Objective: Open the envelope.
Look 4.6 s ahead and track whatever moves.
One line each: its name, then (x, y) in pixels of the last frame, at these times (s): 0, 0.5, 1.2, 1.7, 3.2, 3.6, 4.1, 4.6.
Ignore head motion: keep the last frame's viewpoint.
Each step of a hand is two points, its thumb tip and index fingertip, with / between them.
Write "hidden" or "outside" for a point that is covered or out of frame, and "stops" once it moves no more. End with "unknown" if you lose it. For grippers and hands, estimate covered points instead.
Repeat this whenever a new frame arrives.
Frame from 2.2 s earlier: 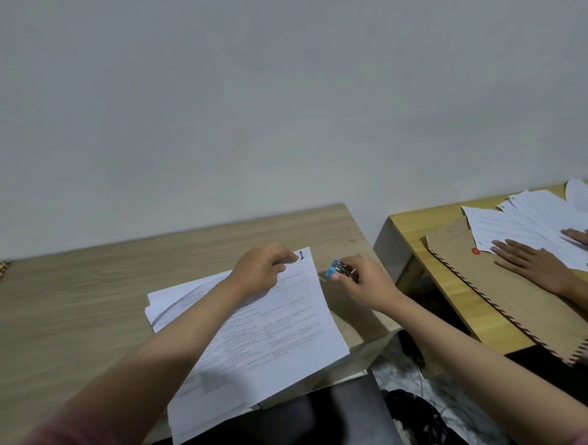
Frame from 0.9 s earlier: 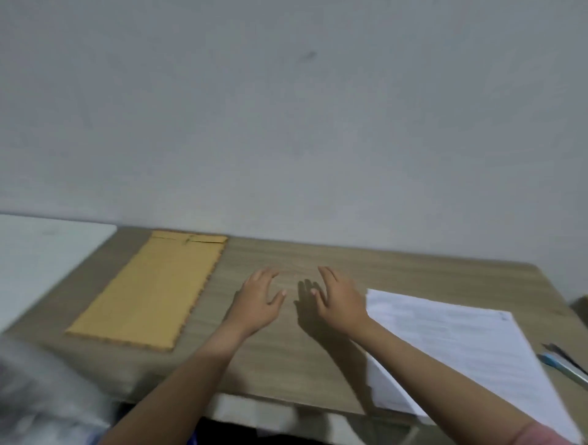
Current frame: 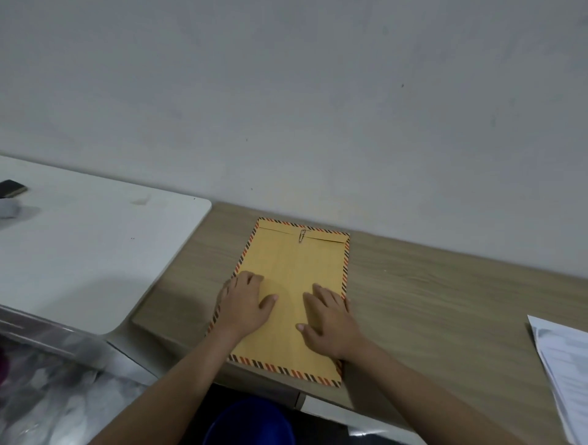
yellow envelope with striped border: (288, 295) (355, 359) (389, 388) stops
left hand: (276, 293)/(262, 275) (353, 324)/(331, 284) (390, 359)/(361, 302) (389, 360)/(370, 302) (390, 362)/(368, 295) stops
right hand: (299, 323)/(305, 290) (370, 380)/(373, 356) (398, 297)/(394, 297) (392, 289)/(390, 290) (394, 315)/(397, 311) (388, 302)/(392, 306) (388, 306)/(396, 304) (398, 300)/(399, 302)

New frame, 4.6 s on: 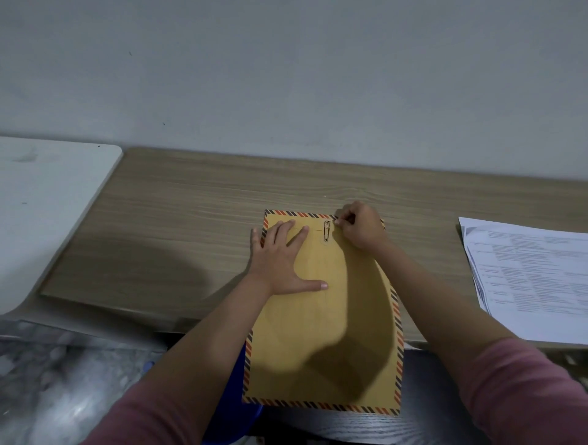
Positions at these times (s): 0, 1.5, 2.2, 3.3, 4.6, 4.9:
left hand: (327, 283)/(305, 223) (324, 244)/(320, 225) (324, 245)/(318, 224) (328, 268)/(315, 215) (329, 266)/(303, 210) (327, 265)/(293, 211)
right hand: (338, 223)/(339, 225) (329, 221)/(333, 221) (334, 221)/(334, 220) (331, 217)/(329, 218) (338, 229)/(337, 231) (306, 221)/(310, 216)

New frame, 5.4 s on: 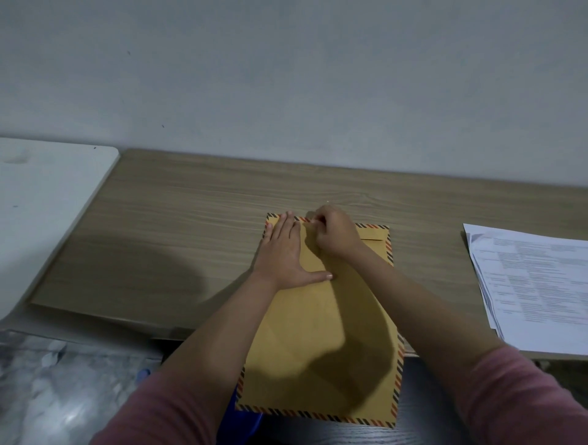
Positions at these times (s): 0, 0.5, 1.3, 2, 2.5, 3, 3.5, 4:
yellow envelope with striped border: (323, 312) (322, 310) (318, 314) (292, 316) stops
left hand: (332, 273)/(296, 216) (322, 264)/(299, 217) (326, 270)/(309, 221) (323, 278)/(312, 231) (323, 278)/(312, 231) (324, 278)/(314, 230) (324, 278)/(321, 232) (325, 276)/(316, 235)
right hand: (318, 222)/(316, 223) (335, 244)/(332, 248) (391, 235)/(387, 240) (348, 246)/(342, 233) (363, 240)/(366, 240) (364, 247)/(363, 242) (355, 224)/(356, 225) (326, 217)/(330, 220)

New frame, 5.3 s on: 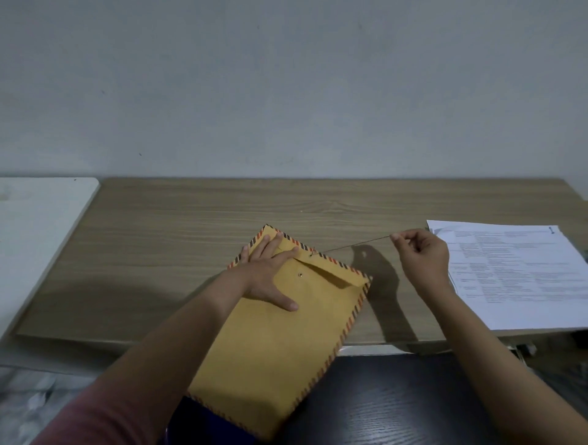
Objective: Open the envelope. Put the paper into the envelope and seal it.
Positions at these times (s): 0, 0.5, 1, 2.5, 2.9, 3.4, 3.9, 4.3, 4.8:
stack of white printed papers: (510, 273) (510, 273) (510, 273) (510, 273) (510, 273) (510, 273) (499, 275) (489, 274) (474, 273)
yellow envelope with striped border: (268, 326) (241, 319) (248, 286) (274, 270) (284, 264) (287, 271) (294, 276) stops
left hand: (294, 313)/(297, 247) (289, 303)/(308, 247) (303, 289)/(286, 247) (343, 277)/(353, 260) (370, 292)/(341, 248) (380, 290)/(344, 245) stops
right hand: (394, 233)/(396, 240) (310, 292)/(320, 266) (339, 271)/(339, 259) (368, 288)/(364, 274) (376, 286)/(369, 272) (561, 267)/(583, 256) (556, 293)/(579, 271) (560, 286)/(569, 270) (553, 280)/(552, 261)

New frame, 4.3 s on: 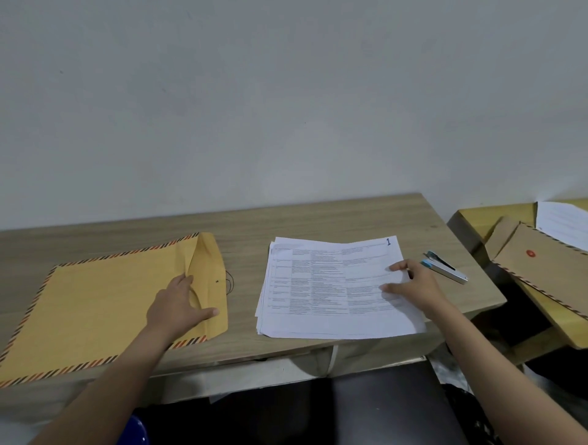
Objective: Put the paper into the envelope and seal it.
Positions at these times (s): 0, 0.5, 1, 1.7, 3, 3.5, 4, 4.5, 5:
stack of white printed papers: (336, 285) (324, 286) (323, 265) (287, 264) (304, 296) (303, 296) (303, 278) (290, 277) (282, 284)
yellow envelope with striped border: (119, 308) (117, 309) (116, 306) (132, 297) (147, 296) (146, 299) (148, 305) (146, 305) (140, 316)
left hand: (220, 310)/(190, 276) (220, 310)/(191, 276) (223, 313)/(197, 273) (215, 320)/(211, 278) (226, 304)/(232, 262) (230, 299)/(232, 264) (234, 290)/(233, 283) (226, 303)/(225, 284) (222, 297)/(217, 265)
right hand: (381, 288)/(390, 273) (374, 284)/(376, 267) (377, 255)/(369, 234) (333, 238)/(323, 226) (349, 275)/(339, 257) (347, 276)/(341, 257) (344, 256)/(339, 236) (330, 253)/(326, 229) (329, 268)/(326, 247)

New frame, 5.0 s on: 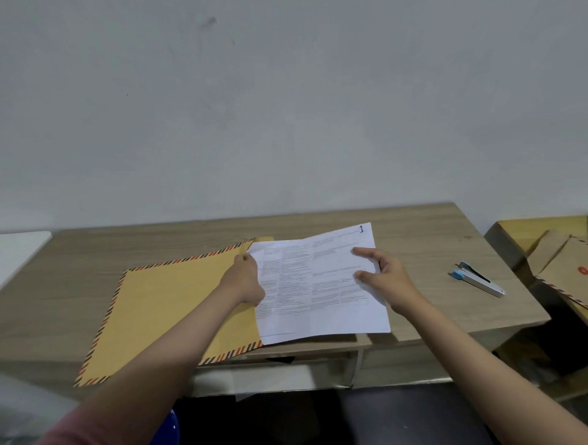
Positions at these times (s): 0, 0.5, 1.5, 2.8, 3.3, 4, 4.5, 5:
stack of white printed papers: (308, 286) (300, 283) (304, 296) (293, 265) hidden hidden hidden hidden
yellow envelope with striped border: (179, 307) (212, 295) (224, 313) (224, 298) (226, 302) (254, 359) (282, 361) (280, 360)
left hand: (251, 296)/(248, 265) (278, 298)/(282, 254) (299, 288)/(285, 250) (294, 279)/(287, 244) (294, 302)/(293, 273) (279, 315)/(271, 278) stops
right hand: (355, 273)/(352, 252) (337, 271)/(336, 250) (308, 286)/(301, 273) (317, 280)/(316, 278) (306, 284)/(307, 278) (296, 279)/(296, 275) (290, 272)/(283, 269) (285, 269)/(284, 270)

